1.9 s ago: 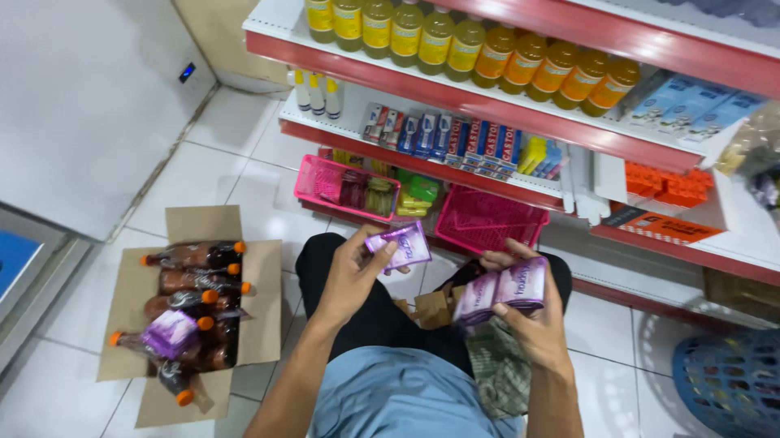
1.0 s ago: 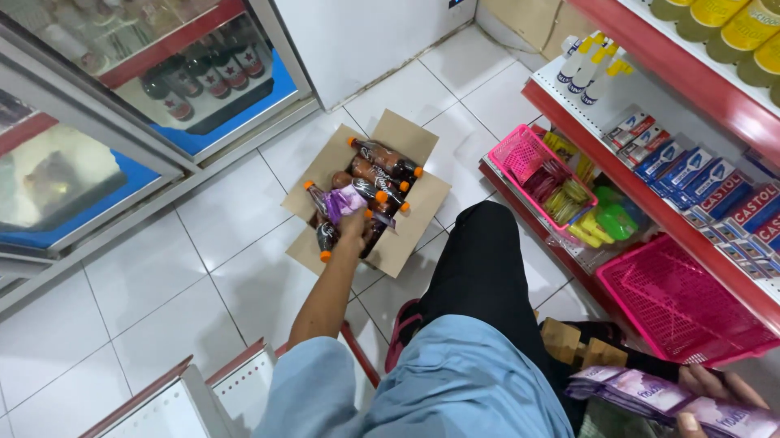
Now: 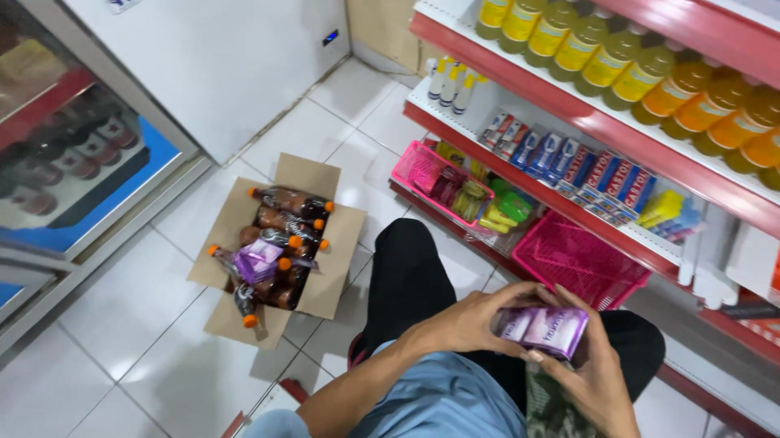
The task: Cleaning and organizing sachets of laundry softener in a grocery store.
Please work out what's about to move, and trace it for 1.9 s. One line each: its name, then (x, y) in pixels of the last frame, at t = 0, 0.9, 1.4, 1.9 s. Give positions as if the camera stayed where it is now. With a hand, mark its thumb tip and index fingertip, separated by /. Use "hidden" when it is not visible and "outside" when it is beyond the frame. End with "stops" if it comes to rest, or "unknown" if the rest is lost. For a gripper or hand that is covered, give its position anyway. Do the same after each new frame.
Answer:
long strip of purple softener sachets: (542, 328) (552, 293) (496, 279) (501, 263)
left hand: (522, 357)/(537, 282) (537, 309)/(534, 243) (436, 242)/(414, 205) (312, 207)/(329, 179)
right hand: (531, 354)/(562, 291) (568, 329)/(593, 289) (597, 316)/(603, 285) (709, 325)/(732, 300)

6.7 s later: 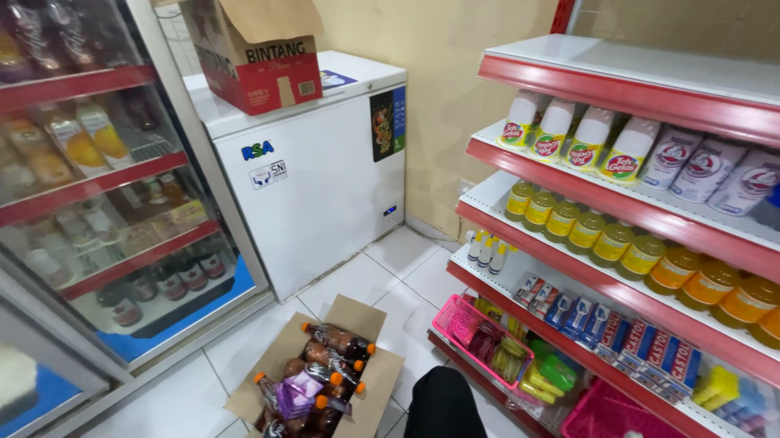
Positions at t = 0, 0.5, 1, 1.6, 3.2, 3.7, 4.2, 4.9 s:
long strip of purple softener sachets: hidden (587, 435) (577, 422) outside outside outside outside outside

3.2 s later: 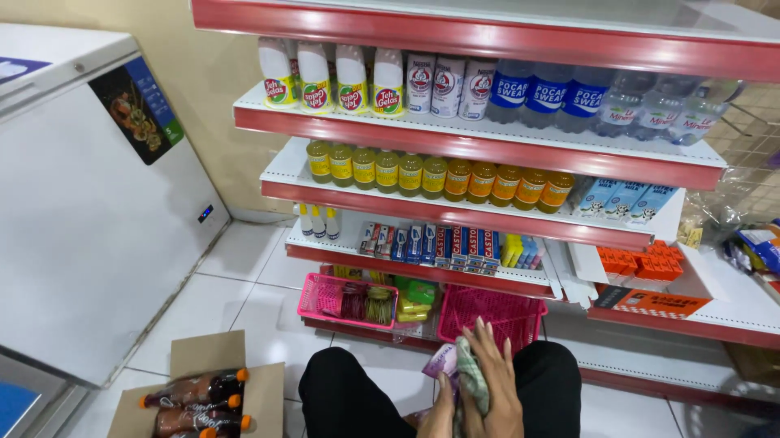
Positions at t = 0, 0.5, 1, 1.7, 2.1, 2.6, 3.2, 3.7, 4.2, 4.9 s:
long strip of purple softener sachets: (442, 363) (449, 377) (455, 392) (459, 381) (435, 341) (435, 369) (443, 380) (437, 365) (399, 341) (422, 359)
green checked cloth: (472, 377) (461, 387) (501, 377) (503, 380) (456, 405) (479, 376) (484, 389) (478, 405) (442, 412) (438, 400)
right hand: (462, 379)/(469, 335) (461, 382)/(465, 347) (492, 374)/(500, 349) (488, 381)/(496, 360) (457, 392)/(457, 357) (461, 386)/(467, 348) (475, 386)/(476, 355) (460, 402)/(469, 373) (453, 404)/(440, 354) (434, 401)/(433, 353)

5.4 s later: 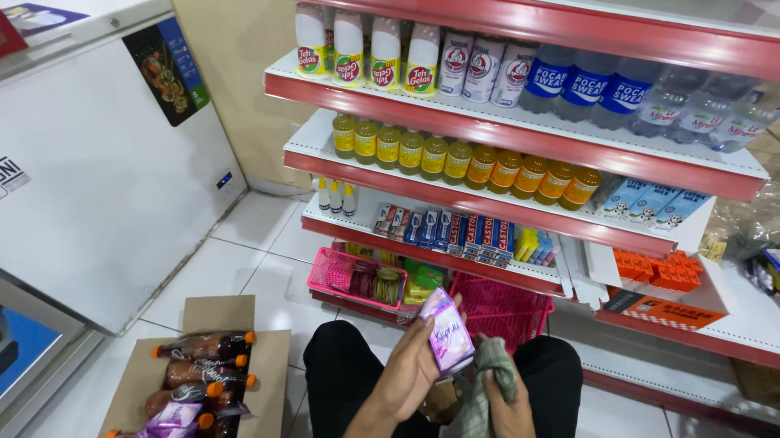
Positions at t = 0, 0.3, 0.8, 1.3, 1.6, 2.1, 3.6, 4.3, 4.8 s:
long strip of purple softener sachets: (447, 332) (448, 340) (444, 325) (447, 349) (448, 351) (448, 349) (414, 339) (421, 348) (423, 340)
green checked cloth: (487, 383) (481, 392) (439, 391) (460, 390) (467, 395) (478, 403) (447, 423) (446, 414) (432, 411)
left hand: (428, 318)/(447, 296) (421, 318)/(447, 311) (404, 322)/(460, 312) (422, 346)/(453, 338) (421, 345)/(454, 336) (419, 333)/(452, 324) (365, 324)/(420, 308) (382, 337)/(440, 322) (388, 341)/(444, 331)
right hand: (487, 368)/(491, 341) (467, 385)/(476, 355) (455, 385)/(455, 332) (457, 372)/(462, 322) (467, 375)/(474, 328) (472, 372)/(478, 351) (459, 365)/(457, 346) (450, 386)/(448, 336) (438, 400)/(421, 348)

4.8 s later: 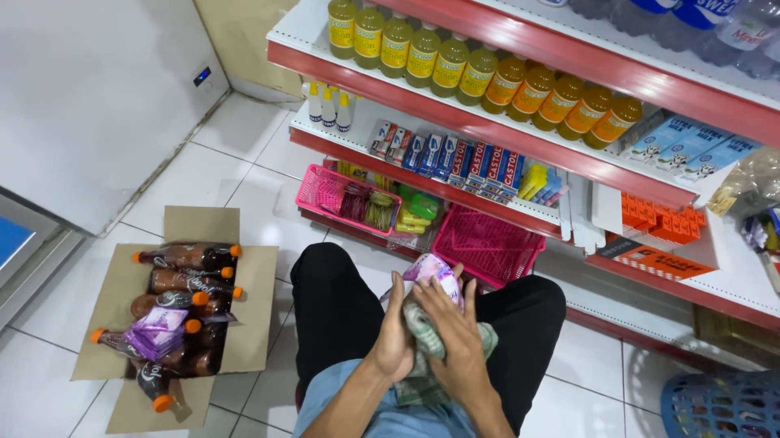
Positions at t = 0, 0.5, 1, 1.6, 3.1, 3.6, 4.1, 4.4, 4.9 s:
long strip of purple softener sachets: (427, 277) (427, 288) (428, 287) (430, 296) (428, 272) (435, 280) (428, 306) (404, 269) (423, 277)
green checked cloth: (429, 347) (449, 347) (453, 338) (452, 351) (444, 345) (430, 340) (441, 342) (425, 349) (442, 335)
left hand: (390, 276)/(448, 269) (400, 273)/(435, 258) (381, 273)/(442, 262) (406, 293)/(456, 285) (348, 254)/(432, 243) (385, 277)/(448, 269) (389, 284)/(449, 279) (357, 262)/(414, 240) (426, 283)/(444, 266)
right hand: (434, 335)/(425, 286) (458, 313)/(465, 291) (459, 331)/(459, 286) (460, 320)/(458, 274) (448, 324)/(457, 278) (441, 337)/(443, 285) (446, 315)/(440, 260) (437, 336)/(417, 287) (450, 322)/(453, 269)

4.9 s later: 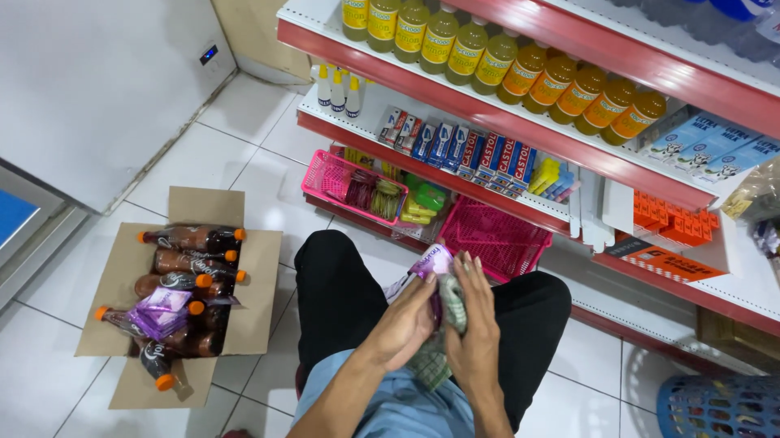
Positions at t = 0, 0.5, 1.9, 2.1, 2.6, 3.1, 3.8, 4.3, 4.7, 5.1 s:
long strip of purple softener sachets: (427, 270) (414, 259) (425, 267) (416, 270) (424, 295) (460, 281) (444, 294) (448, 289) (441, 259) (457, 280)
green checked cloth: (444, 328) (426, 334) (428, 340) (450, 336) (467, 336) (484, 322) (455, 325) (460, 322) (446, 339) (471, 326)
left hand: (430, 276)/(448, 259) (413, 270)/(430, 249) (394, 257)/(419, 231) (383, 251)/(405, 225) (415, 290)/(433, 302) (452, 303)/(445, 314) (438, 296)/(456, 289) (452, 297)/(467, 287) (414, 241)/(445, 221) (444, 286)/(465, 278)
right hand: (452, 316)/(457, 262) (441, 325)/(429, 266) (443, 334)/(433, 289) (461, 310)/(467, 280) (471, 317)/(475, 302) (493, 284)/(494, 275) (455, 289)/(461, 250) (465, 292)/(478, 256) (461, 312)/(481, 279) (478, 298)/(486, 277)

